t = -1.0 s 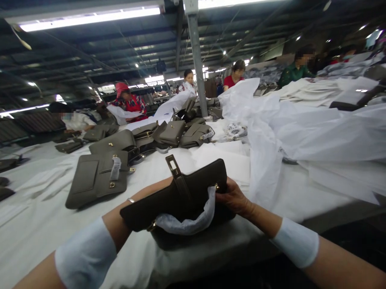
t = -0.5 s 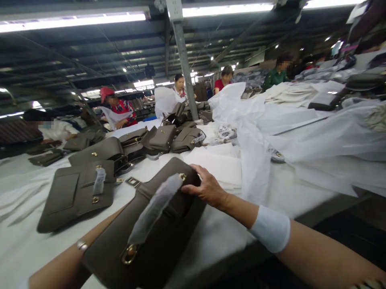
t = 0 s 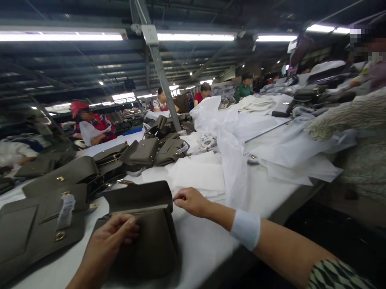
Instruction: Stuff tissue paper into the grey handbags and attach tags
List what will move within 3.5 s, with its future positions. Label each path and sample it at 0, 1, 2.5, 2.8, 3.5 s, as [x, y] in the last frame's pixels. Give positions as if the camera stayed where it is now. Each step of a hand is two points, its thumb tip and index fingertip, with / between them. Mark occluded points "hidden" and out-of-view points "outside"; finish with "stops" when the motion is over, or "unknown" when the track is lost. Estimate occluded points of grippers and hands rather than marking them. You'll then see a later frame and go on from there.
grey handbag with flap: [139, 238] [140, 214] stops
large white tissue paper sheet: [233, 165] [237, 166] hidden hidden [255, 187]
left hand: [140, 216]/[137, 219] [238, 186]/[232, 187] unknown
right hand: [178, 203]/[176, 204] [223, 235]/[222, 234] unknown

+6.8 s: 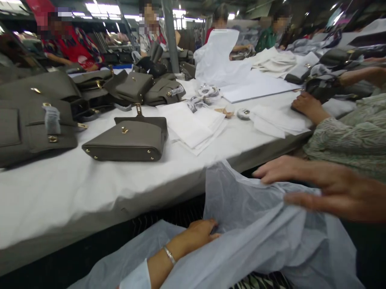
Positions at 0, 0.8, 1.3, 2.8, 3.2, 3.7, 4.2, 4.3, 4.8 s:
grey handbag with flap: [127, 140] [127, 140] [127, 140] [121, 143] [94, 152] [97, 165] [93, 163] [97, 162] [88, 166]
large white tissue paper sheet: [253, 233] [228, 250] [234, 220] outside outside [41, 133] [48, 111] [45, 109] [64, 100]
left hand: [219, 238]/[218, 228] [211, 271]/[225, 252] [232, 246]/[233, 198] outside/[5, 71] [47, 115]/[75, 116] [72, 153]/[97, 148] [43, 137]/[53, 129] [29, 139]/[39, 131] [58, 142]/[63, 133]

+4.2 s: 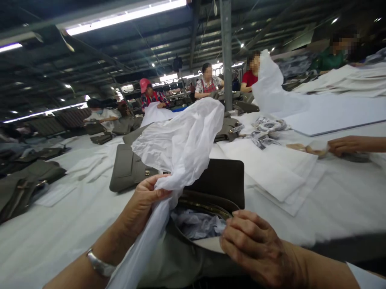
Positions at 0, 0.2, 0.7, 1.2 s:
grey handbag with flap: [204, 221] [203, 217] [207, 227] [200, 213]
large white tissue paper sheet: [175, 165] [174, 164] [191, 158] [175, 136]
left hand: [174, 191]/[173, 179] [169, 193]/[166, 181] [189, 201]/[189, 189] [155, 179]/[155, 164]
right hand: [240, 252]/[219, 245] [232, 244]/[221, 246] [224, 244]/[214, 240] [215, 202]/[206, 201]

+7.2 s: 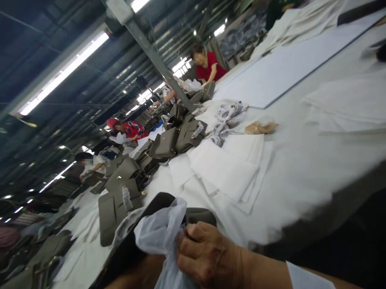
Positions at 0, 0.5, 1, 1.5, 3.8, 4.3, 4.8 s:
grey handbag with flap: [158, 239] [175, 223] [153, 216] [160, 232] hidden outside outside
large white tissue paper sheet: [164, 241] [159, 233] outside outside outside outside [61, 235]
right hand: [183, 268]/[181, 260] [171, 253]/[169, 263] [183, 241]/[170, 249] [176, 232]/[168, 232] outside outside [106, 234]/[112, 208]

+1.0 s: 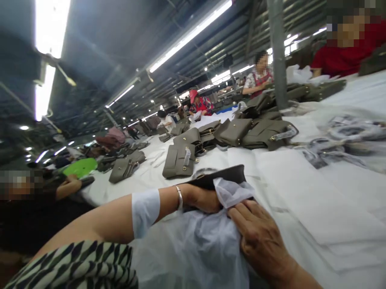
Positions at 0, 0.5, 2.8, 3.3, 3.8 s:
grey handbag with flap: [222, 185] [224, 200] hidden [196, 243] [197, 241]
large white tissue paper sheet: [193, 241] [185, 277] [112, 242] [131, 187] [169, 155]
right hand: [244, 224]/[230, 219] [244, 213]/[232, 206] [140, 235]/[147, 234] [165, 201]/[165, 196] [197, 173]/[202, 159]

